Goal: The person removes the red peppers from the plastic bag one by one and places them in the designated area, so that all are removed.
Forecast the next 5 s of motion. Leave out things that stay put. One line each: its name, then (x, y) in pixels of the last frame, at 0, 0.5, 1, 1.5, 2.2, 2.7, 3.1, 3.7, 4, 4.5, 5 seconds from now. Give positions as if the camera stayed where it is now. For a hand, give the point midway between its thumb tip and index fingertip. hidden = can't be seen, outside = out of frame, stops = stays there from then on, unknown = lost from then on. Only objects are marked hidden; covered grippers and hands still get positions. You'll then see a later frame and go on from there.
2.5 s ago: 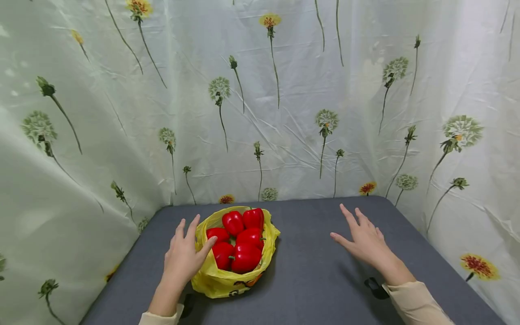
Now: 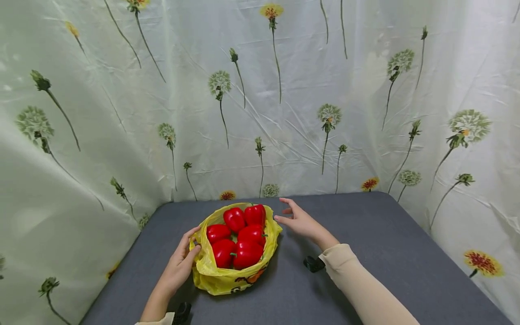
red bell pepper: (255, 215) (255, 215) (255, 215) (255, 214) (255, 215) (256, 215) (257, 215) (259, 214) (260, 213) (266, 206) (278, 204)
left hand: (198, 237) (199, 238) (203, 240) (204, 243) (207, 244) stops
right hand: (275, 208) (265, 209) (259, 210) (257, 210) (256, 209) (255, 213) (256, 214) (257, 212) (259, 209) (266, 200) (279, 197)

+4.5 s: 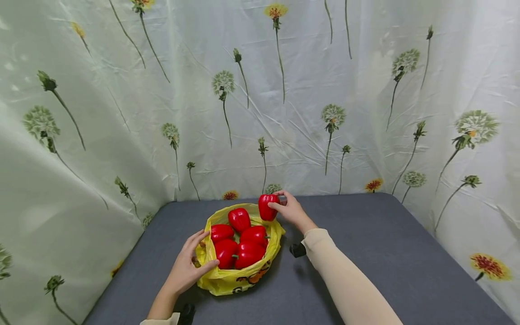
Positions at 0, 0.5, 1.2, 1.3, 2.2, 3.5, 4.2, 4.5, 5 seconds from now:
red bell pepper: (269, 207) (281, 205) (298, 209) (300, 210) (313, 216) (316, 221) stops
right hand: (269, 201) (281, 198) (299, 202) (302, 203) (316, 208) stops

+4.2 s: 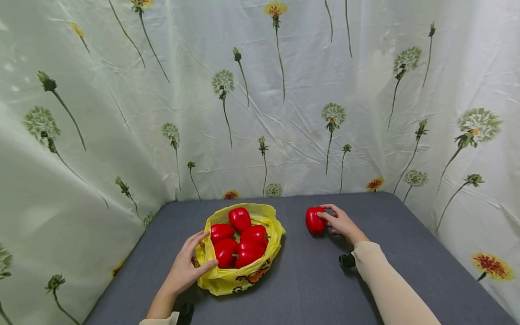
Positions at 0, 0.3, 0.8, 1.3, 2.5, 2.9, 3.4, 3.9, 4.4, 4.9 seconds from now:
right hand: (318, 212) (318, 211) (320, 208) (319, 202) (293, 191) (281, 193) (267, 201) (262, 206) (257, 207) (250, 211)

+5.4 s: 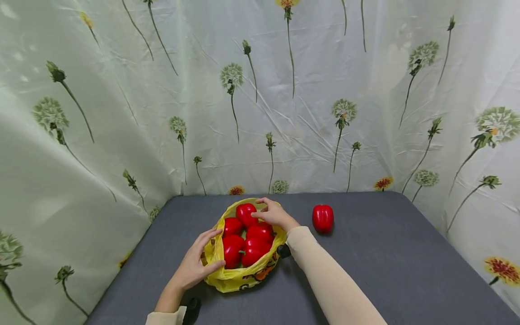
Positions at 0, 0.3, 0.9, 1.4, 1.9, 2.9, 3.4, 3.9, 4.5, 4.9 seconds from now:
red bell pepper: (246, 215) (246, 215) (246, 215) (248, 216) (248, 216) (250, 213) (256, 208) (264, 205) (282, 198) (298, 194)
right hand: (251, 210) (249, 212) (247, 213) (250, 215) (248, 214) (250, 210) (258, 204) (266, 200) (285, 191) (301, 188)

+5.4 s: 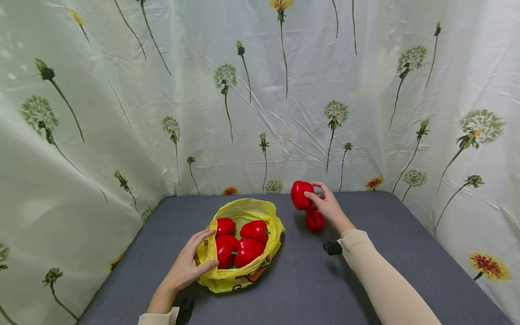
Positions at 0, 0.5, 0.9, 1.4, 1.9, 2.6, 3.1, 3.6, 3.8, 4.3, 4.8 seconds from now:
red bell pepper: (302, 195) (312, 196) (319, 197) (327, 199) (332, 201) (342, 213) (339, 217) stops
right hand: (306, 189) (316, 190) (323, 191) (332, 193) (338, 195) (348, 207) (344, 211) stops

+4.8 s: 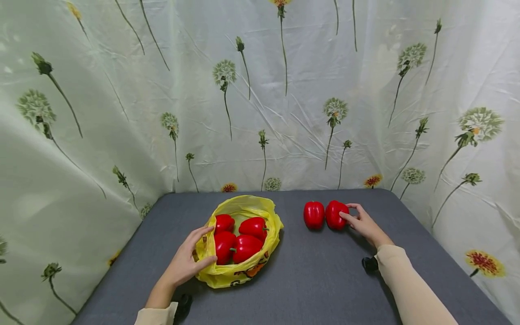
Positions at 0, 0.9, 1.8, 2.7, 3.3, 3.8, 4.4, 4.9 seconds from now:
right hand: (343, 210) (350, 208) (355, 194) (318, 191) (285, 204) (268, 213) (258, 218) (252, 219)

